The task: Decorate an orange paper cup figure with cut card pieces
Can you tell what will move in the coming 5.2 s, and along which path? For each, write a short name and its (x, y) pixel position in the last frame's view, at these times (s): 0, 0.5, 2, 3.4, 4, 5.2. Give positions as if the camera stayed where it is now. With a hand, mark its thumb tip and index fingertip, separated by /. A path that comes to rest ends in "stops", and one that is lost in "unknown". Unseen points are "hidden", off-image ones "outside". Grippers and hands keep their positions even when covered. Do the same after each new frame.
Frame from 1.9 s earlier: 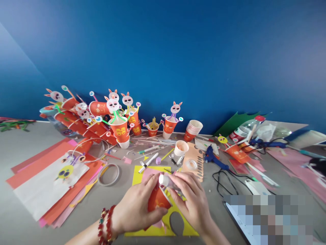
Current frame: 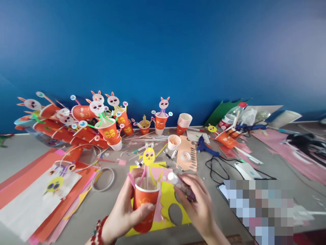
orange paper cup figure with yellow bunny head: (146, 200) (148, 209) (146, 205) (135, 184) stops
purple and white glue stick: (181, 185) (175, 188) (174, 185) (158, 147) (158, 144) (157, 144)
left hand: (151, 203)/(145, 171) (155, 223)/(150, 188) (151, 214)/(148, 187) (137, 187)/(125, 166) (139, 190)/(128, 167) (139, 191)/(128, 167)
right hand: (179, 187)/(178, 180) (174, 188)/(172, 183) (171, 185)/(170, 179) (158, 150)/(160, 145) (162, 142)/(162, 139) (159, 141)/(157, 139)

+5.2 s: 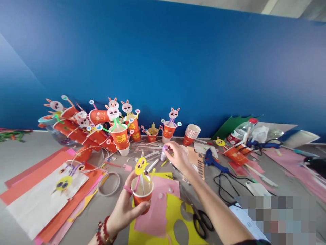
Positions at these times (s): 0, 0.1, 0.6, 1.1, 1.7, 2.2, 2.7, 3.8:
orange paper cup figure with yellow bunny head: (143, 193) (143, 193) (143, 193) (143, 194) (143, 192) (146, 195) (145, 194) (143, 184)
left hand: (145, 200)/(135, 173) (144, 201)/(135, 173) (145, 201)/(136, 173) (145, 198)/(135, 171) (144, 194)/(135, 171) (148, 190)/(141, 170) (147, 189)/(140, 170) (154, 203)/(153, 210)
right hand: (167, 150)/(164, 148) (167, 151)/(164, 147) (166, 151)/(162, 147) (166, 152)/(162, 147) (171, 160)/(169, 153) (166, 200)/(161, 196) (162, 201)/(163, 203) (164, 202)/(161, 204)

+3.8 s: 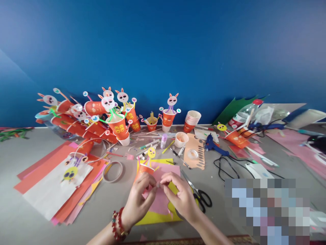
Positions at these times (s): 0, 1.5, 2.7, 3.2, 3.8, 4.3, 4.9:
small round card piece with green heart: (158, 184) (157, 185) (157, 185) (158, 185) (157, 186) (156, 186) (157, 194)
right hand: (165, 184)/(162, 186) (161, 186)/(159, 189) (162, 186)/(158, 190) (163, 187)/(158, 191) (171, 180)/(171, 186) (165, 184)/(163, 189) (162, 191)/(158, 191)

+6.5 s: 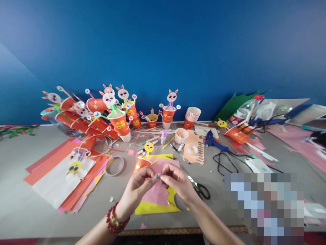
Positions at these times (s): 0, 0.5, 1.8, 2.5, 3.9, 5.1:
orange paper cup figure with yellow bunny head: (143, 163) (143, 163) (151, 179) (153, 190) (153, 189) (154, 181)
small round card piece with green heart: (158, 176) (156, 174) (164, 163) (156, 163) (154, 163) (144, 160)
left hand: (156, 177)/(154, 181) (154, 177)/(153, 179) (146, 161)/(149, 162) (155, 167)/(156, 170) (154, 167)/(155, 171) (147, 162)/(147, 164)
right hand: (160, 176)/(164, 178) (158, 173)/(163, 178) (167, 164)/(167, 167) (158, 162)/(160, 166) (155, 165)/(158, 165) (154, 191)/(160, 167)

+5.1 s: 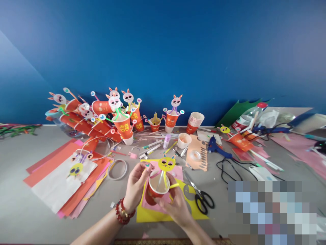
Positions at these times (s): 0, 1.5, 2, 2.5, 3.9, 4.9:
orange paper cup figure with yellow bunny head: (158, 188) (158, 188) (158, 187) (159, 187) (160, 184) (147, 170)
left hand: (151, 167)/(150, 169) (151, 169)/(150, 170) (150, 169)/(150, 171) (148, 169)/(150, 170) (160, 192)/(159, 169) (141, 157)/(149, 158)
right hand: (157, 198)/(163, 173) (157, 199)/(162, 171) (158, 196)/(163, 170) (158, 197)/(163, 171) (167, 166)/(168, 167) (155, 183)/(156, 185)

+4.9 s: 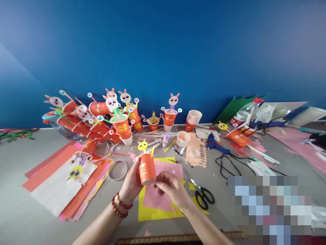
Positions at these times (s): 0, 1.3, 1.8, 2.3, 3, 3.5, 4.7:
orange paper cup figure with yellow bunny head: (147, 169) (161, 193) (159, 190) (158, 190) (157, 188) (158, 189) (153, 177)
left hand: (140, 156)/(148, 157) (160, 218)/(158, 175) (157, 216)/(154, 173) (156, 216)/(150, 173) (156, 215)/(152, 172) (158, 216)/(153, 173) (141, 167)/(145, 155)
right hand: (155, 182)/(156, 183) (168, 187)/(160, 188) (168, 185)/(157, 172) (166, 184)/(157, 184) (156, 192)/(153, 186) (159, 183)/(156, 168) (155, 188)/(154, 176)

